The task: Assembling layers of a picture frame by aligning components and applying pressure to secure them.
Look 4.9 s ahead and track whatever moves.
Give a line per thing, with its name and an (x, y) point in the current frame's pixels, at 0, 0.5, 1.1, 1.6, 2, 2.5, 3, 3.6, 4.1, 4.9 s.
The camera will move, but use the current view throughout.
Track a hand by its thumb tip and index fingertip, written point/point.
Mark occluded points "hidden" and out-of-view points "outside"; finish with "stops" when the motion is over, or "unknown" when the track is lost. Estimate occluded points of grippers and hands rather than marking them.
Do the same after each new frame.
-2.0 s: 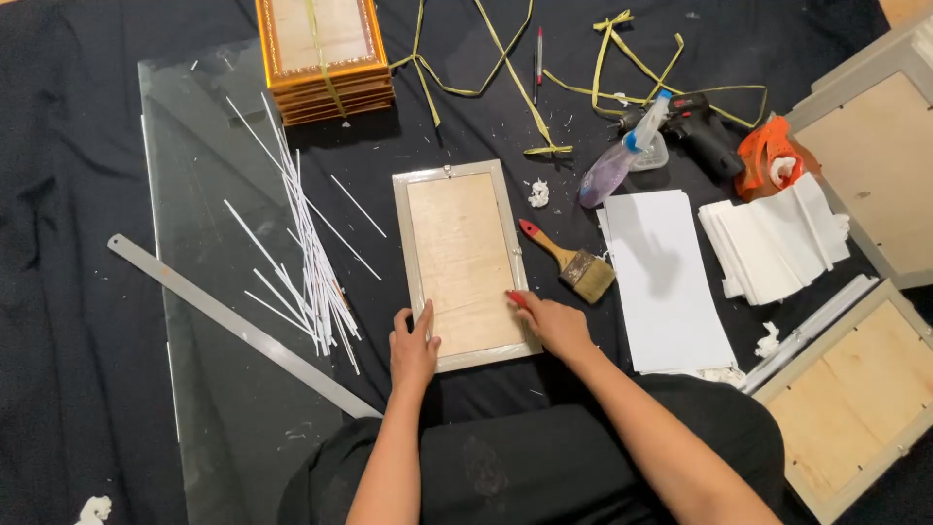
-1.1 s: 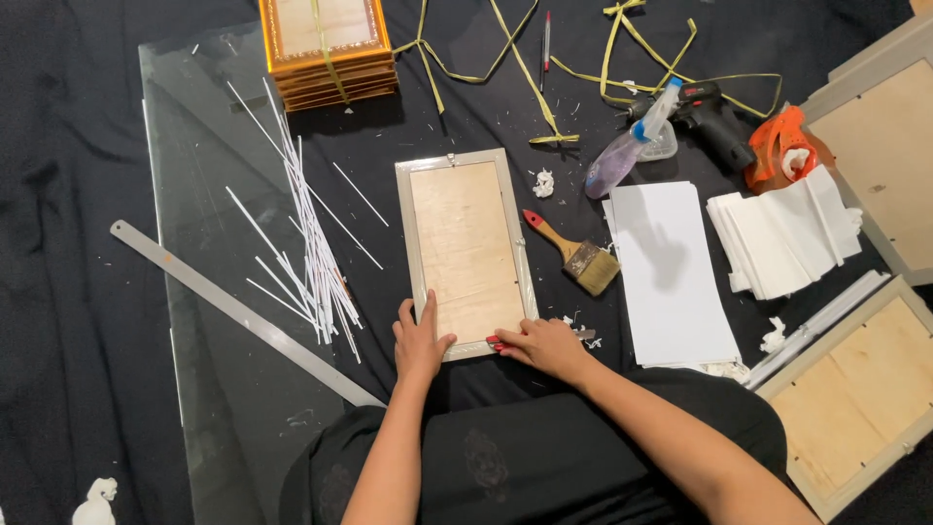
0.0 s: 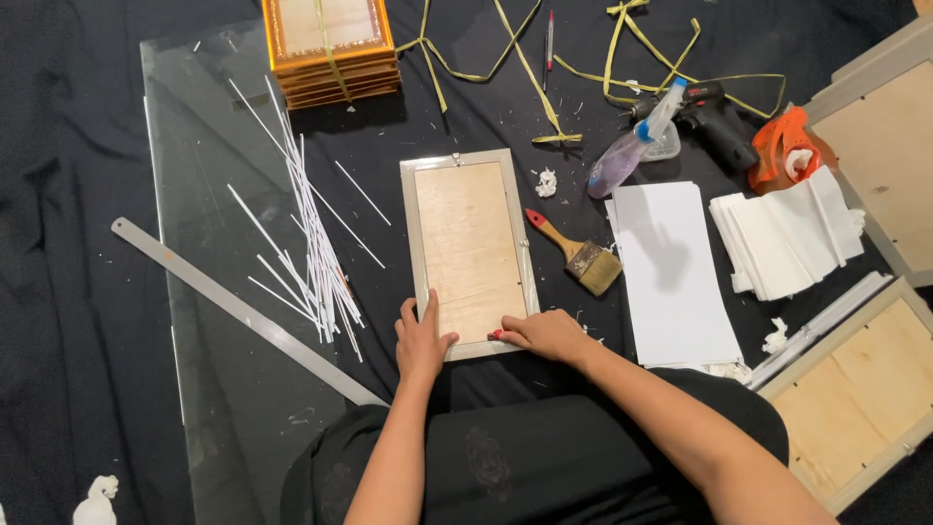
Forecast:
red utility knife: (506, 335) (505, 334) (506, 333) (487, 179) (475, 158) (475, 161) (474, 162) (473, 166) (471, 168) (459, 260)
left hand: (457, 334)/(431, 291) (457, 334)/(431, 291) (458, 336)/(435, 286) (465, 322)/(437, 276) (462, 324)/(437, 280) (462, 325)/(437, 279) (461, 324)/(437, 278) (462, 323)/(438, 279) (461, 322)/(437, 278) (434, 315)/(414, 279)
right hand: (498, 336)/(515, 336) (499, 335)/(515, 334) (498, 320)/(513, 336) (480, 179)/(493, 183) (467, 154)/(486, 170) (468, 162)/(486, 169) (469, 163)/(486, 171) (471, 166)/(485, 172) (471, 171)/(485, 174) (457, 271)/(457, 256)

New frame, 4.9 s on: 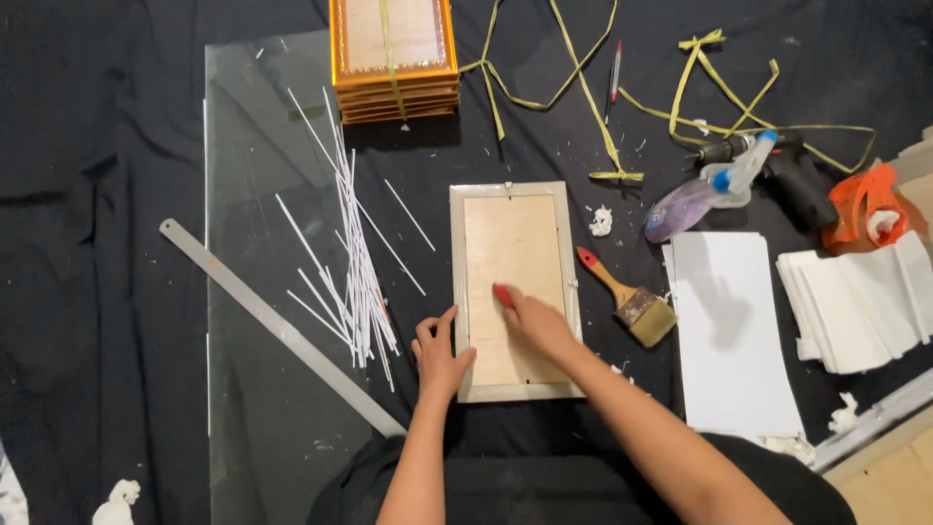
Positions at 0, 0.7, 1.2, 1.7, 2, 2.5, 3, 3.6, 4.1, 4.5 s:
red utility knife: (504, 298) (470, 354) (471, 352) (479, 350) (485, 345) (483, 345) (483, 342) (480, 345) (479, 258) (466, 257)
right hand: (503, 310)/(502, 292) (473, 370)/(475, 343) (472, 367)/(476, 343) (478, 359)/(477, 344) (486, 355)/(485, 343) (481, 355)/(480, 346) (484, 350)/(484, 349) (483, 358)/(488, 355) (473, 268)/(478, 253) (462, 266)/(471, 248)

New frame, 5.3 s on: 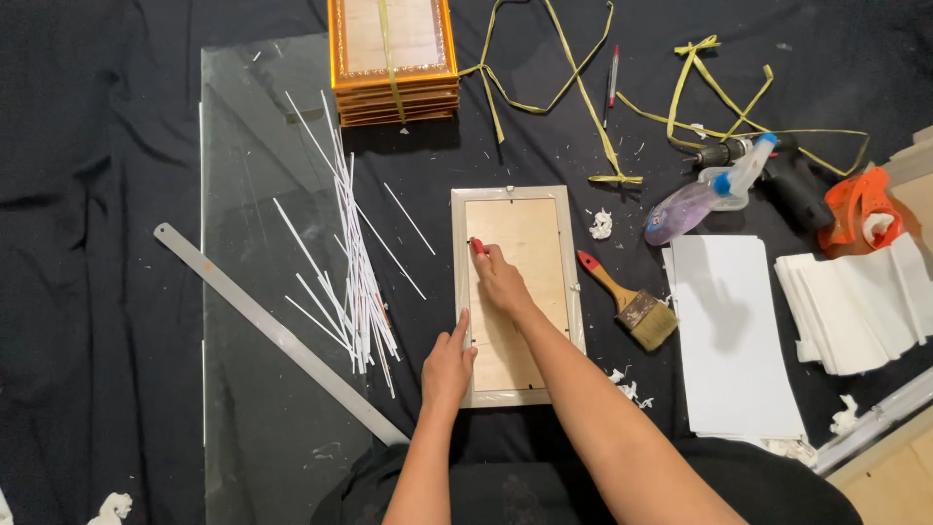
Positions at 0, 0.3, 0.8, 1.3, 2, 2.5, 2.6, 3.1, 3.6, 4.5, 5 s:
red utility knife: (480, 249) (477, 249) (476, 250) (480, 250) (506, 254) (568, 272) (563, 274) (562, 252) (561, 245) stops
right hand: (474, 255)/(475, 254) (473, 253)/(472, 256) (470, 254)/(473, 259) (480, 254)/(481, 259) (510, 246)/(508, 248) (575, 244)/(566, 253) (570, 248)/(560, 258) (564, 248)/(561, 263) (560, 246)/(566, 257) stops

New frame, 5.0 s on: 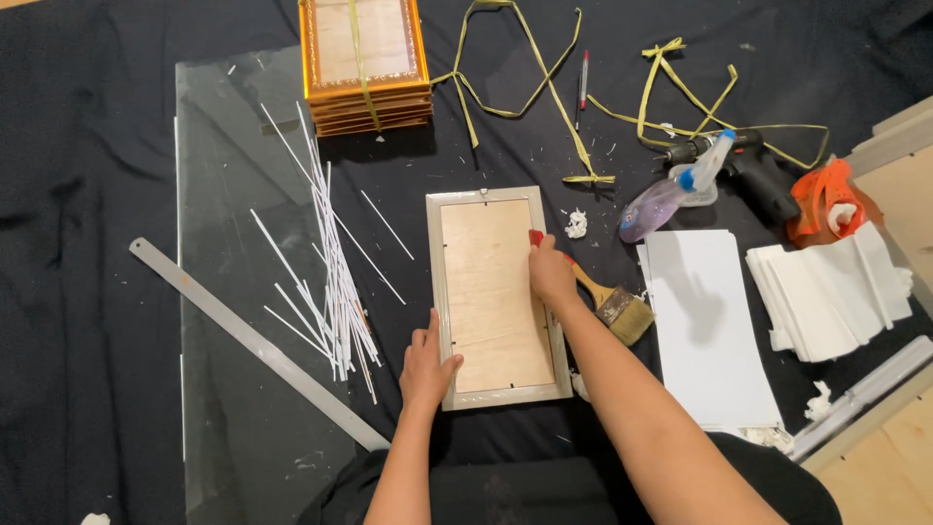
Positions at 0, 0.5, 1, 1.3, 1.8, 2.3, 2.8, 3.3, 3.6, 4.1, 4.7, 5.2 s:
gray picture frame with wooden backing: (496, 296) (495, 295) (498, 298) (492, 297) (500, 302) (515, 309) (823, 392) outside outside (907, 461) outside hidden
red utility knife: (535, 241) (532, 239) (596, 285) (606, 311) stops
left hand: (461, 357)/(432, 313) (461, 357)/(432, 311) (456, 350)/(430, 316) (443, 336)/(435, 338) (436, 327)/(437, 337) (421, 323)/(429, 335) (455, 370)/(448, 370) (488, 422)/(461, 383) (493, 426)/(463, 384) (494, 419)/(465, 380) (467, 394)/(447, 374) (400, 336)/(403, 341)
right hand: (534, 246)/(543, 251) (530, 252)/(536, 255) (597, 311)/(606, 284) (558, 350)/(568, 340) (555, 326)/(556, 335) (581, 346)/(580, 359) (875, 469)/(837, 468) outside outside outside (884, 444)/(885, 432) (495, 323)/(494, 326)

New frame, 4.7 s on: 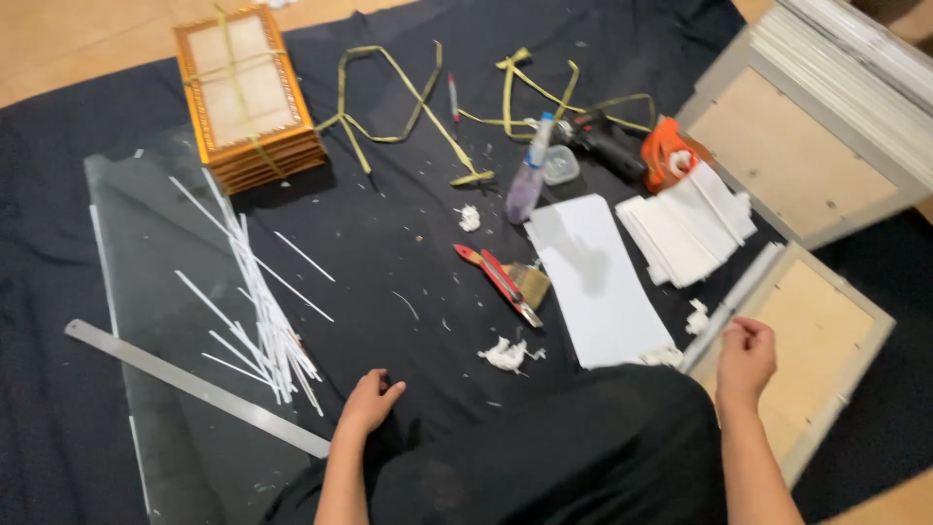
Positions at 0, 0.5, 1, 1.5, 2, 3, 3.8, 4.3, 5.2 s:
red utility knife: (509, 287) (509, 287) (509, 287) (509, 287) (509, 287) (509, 287) (509, 287) (509, 287) (511, 266)
stack of gold picture frames: (246, 90) (246, 90) (246, 90) (246, 90) (246, 90) (295, 150) (369, 258) (371, 267) (357, 262)
yellow binding ribbon: (233, 67) (233, 67) (233, 67) (233, 67) (233, 67) (278, 131) (341, 243) (345, 249) (340, 242)
left hand: (402, 384)/(385, 373) (333, 349)/(338, 353) (317, 333)/(334, 343) (321, 329)/(338, 340) (317, 327)/(336, 337) (319, 324)/(338, 338) (310, 318)/(325, 329) (320, 322)/(333, 331) (363, 332)/(312, 298)
right hand: (738, 332)/(737, 322) (416, 317)/(417, 320) (269, 165)/(276, 138) (251, 170)/(259, 173) (256, 180)/(261, 150) (351, 221)/(357, 230) (425, 353)/(430, 358) (421, 369)/(429, 374) (502, 286)/(517, 277)

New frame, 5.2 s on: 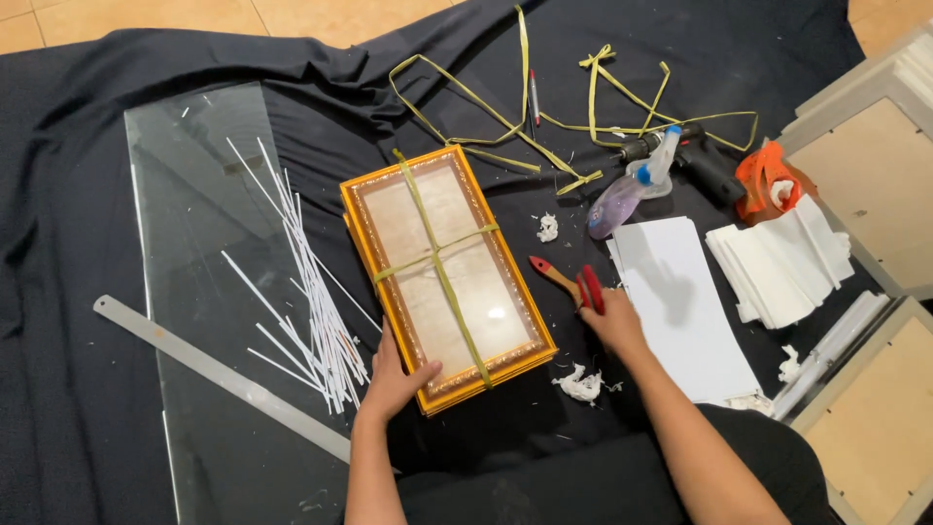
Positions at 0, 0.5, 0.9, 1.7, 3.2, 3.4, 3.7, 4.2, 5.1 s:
red utility knife: (592, 290) (614, 309) (555, 351) (525, 401) (508, 409) (510, 415) (506, 412) (541, 388) (512, 256)
left hand: (452, 357)/(387, 307) (429, 333)/(379, 302) (483, 341)/(467, 347) (468, 324)/(473, 320) (466, 314)/(465, 317) (466, 315)/(466, 318) (465, 314)/(465, 317) (406, 320)/(384, 285) (478, 229)/(473, 236)
right hand: (579, 311)/(595, 302) (633, 332)/(608, 297) (567, 377)/(567, 332) (523, 392)/(510, 399) (506, 405)/(496, 417) (509, 411)/(500, 426) (504, 410)/(495, 425) (540, 378)/(529, 382) (512, 264)/(512, 265)

